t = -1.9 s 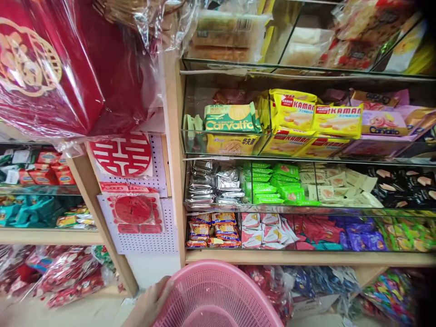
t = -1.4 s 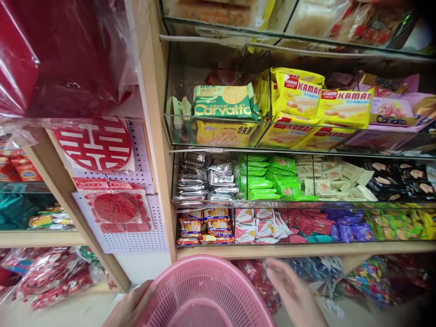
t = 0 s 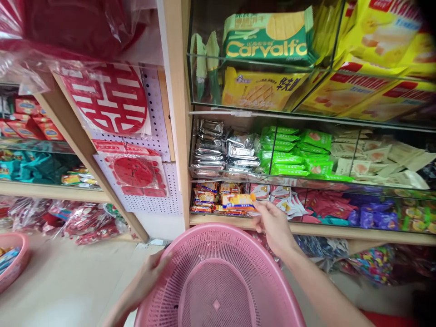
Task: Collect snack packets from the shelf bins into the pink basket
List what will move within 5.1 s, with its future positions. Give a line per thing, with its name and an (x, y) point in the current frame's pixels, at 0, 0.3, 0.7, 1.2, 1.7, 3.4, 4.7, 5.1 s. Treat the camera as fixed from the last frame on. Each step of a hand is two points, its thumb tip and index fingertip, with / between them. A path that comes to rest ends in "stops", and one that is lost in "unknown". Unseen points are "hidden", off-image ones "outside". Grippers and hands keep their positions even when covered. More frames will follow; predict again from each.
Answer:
pink plastic basket: (218, 286) (217, 295) (221, 300) (219, 297) (225, 293) (226, 270) (226, 275) (227, 275)
orange and blue snack packet: (238, 203) (217, 264) (208, 278) (210, 271) (222, 254) stops
left hand: (175, 252)/(181, 257) (179, 252)/(182, 262) (183, 252)/(184, 261) (181, 251)/(181, 261) (184, 249)/(187, 255) (184, 250)/(188, 248) (184, 249)/(190, 249) (184, 246)/(188, 241)
right hand: (253, 203)/(255, 209) (236, 255)/(240, 266) (219, 265)/(224, 269) (223, 263)/(223, 267) (216, 282)/(210, 256) (231, 204)/(231, 191) (232, 201)/(234, 188) (235, 211)/(236, 193)

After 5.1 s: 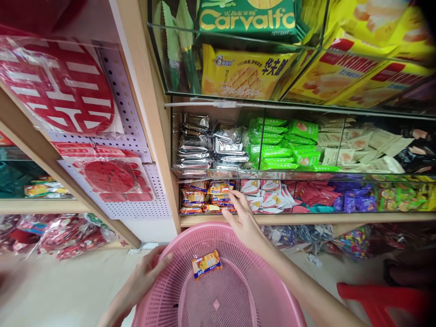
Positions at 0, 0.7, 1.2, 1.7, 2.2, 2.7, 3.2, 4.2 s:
pink plastic basket: (218, 286) (225, 296) stops
orange and blue snack packet: (222, 198) (198, 304) (208, 281) (221, 284) (215, 286) (219, 292) (213, 297) (209, 260)
left hand: (173, 254)/(178, 247) (201, 278)/(211, 252) (203, 262)/(201, 251) (207, 270)/(208, 262) (201, 270)/(201, 281) (200, 280)/(197, 289) (197, 289)/(192, 284) (198, 261)/(199, 262)
right hand: (226, 210)/(226, 191) (225, 320)/(206, 291) (222, 294)/(222, 260) (224, 286)/(217, 274) (231, 273)/(219, 282) (236, 274)/(234, 294) (230, 279)/(230, 298) (216, 250)/(219, 258)

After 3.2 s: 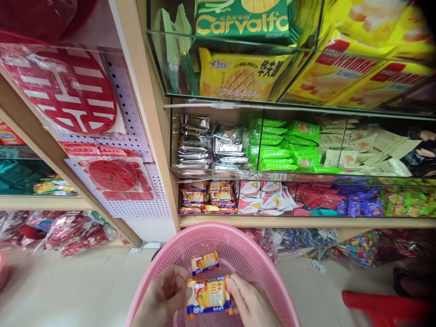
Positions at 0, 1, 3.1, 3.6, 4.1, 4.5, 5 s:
orange and blue snack packet: (208, 295) (207, 260) (204, 257) stops
orange and blue snack packet: hidden hidden hidden (206, 190) (208, 215) (197, 263) (205, 265)
left hand: (193, 287)/(189, 282) (196, 260)/(197, 262) unknown
right hand: (226, 278)/(226, 298) (214, 250)/(217, 259) (198, 188)/(200, 184) (202, 188)/(205, 183) (212, 224)/(210, 205) (203, 279)/(199, 246) (213, 257)/(214, 264)

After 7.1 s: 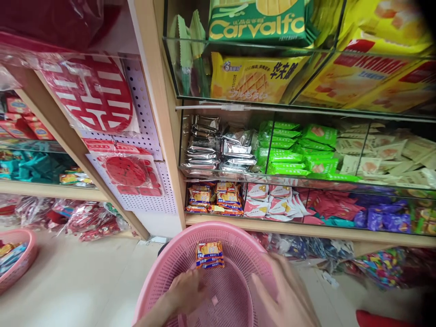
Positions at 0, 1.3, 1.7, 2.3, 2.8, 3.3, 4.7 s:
pink plastic basket: (215, 283) (206, 282) (204, 282) (203, 285) (203, 287) (201, 291) (205, 282)
orange and blue snack packet: hidden hidden hidden hidden (197, 195) (199, 244) (197, 254)
left hand: (204, 288)/(206, 278) (194, 232)/(190, 237) (190, 233)/(186, 235) (191, 233)/(187, 235) (190, 234)/(185, 235) (189, 233)/(186, 237) (185, 238)/(190, 234)
right hand: (256, 276)/(257, 256) (273, 271)/(277, 252) (202, 204)/(197, 197) (198, 202)/(199, 194) (196, 202)/(199, 194) (202, 256)/(203, 241) (211, 234)/(210, 225)

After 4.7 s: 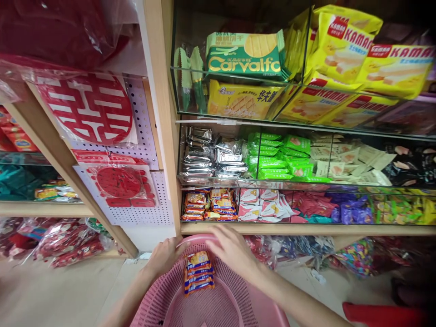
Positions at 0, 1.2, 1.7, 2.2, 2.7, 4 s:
orange and blue snack packet: (223, 204) (222, 205) (224, 206) (226, 210) (201, 258) (196, 257)
right hand: (210, 240)/(208, 232) (234, 207)/(234, 213) (235, 206)/(236, 209) (238, 210)/(239, 215) (213, 246)/(214, 255) (209, 254)/(209, 261)

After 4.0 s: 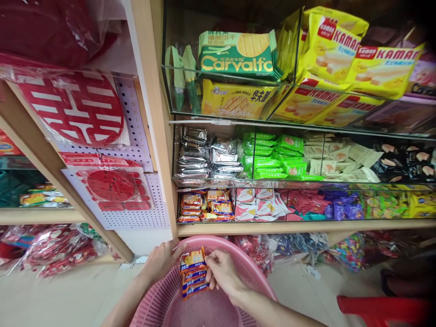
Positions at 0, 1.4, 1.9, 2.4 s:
right hand: (206, 256)/(207, 263) (222, 198)/(215, 189) (223, 198)/(215, 189) (222, 203)/(218, 192)

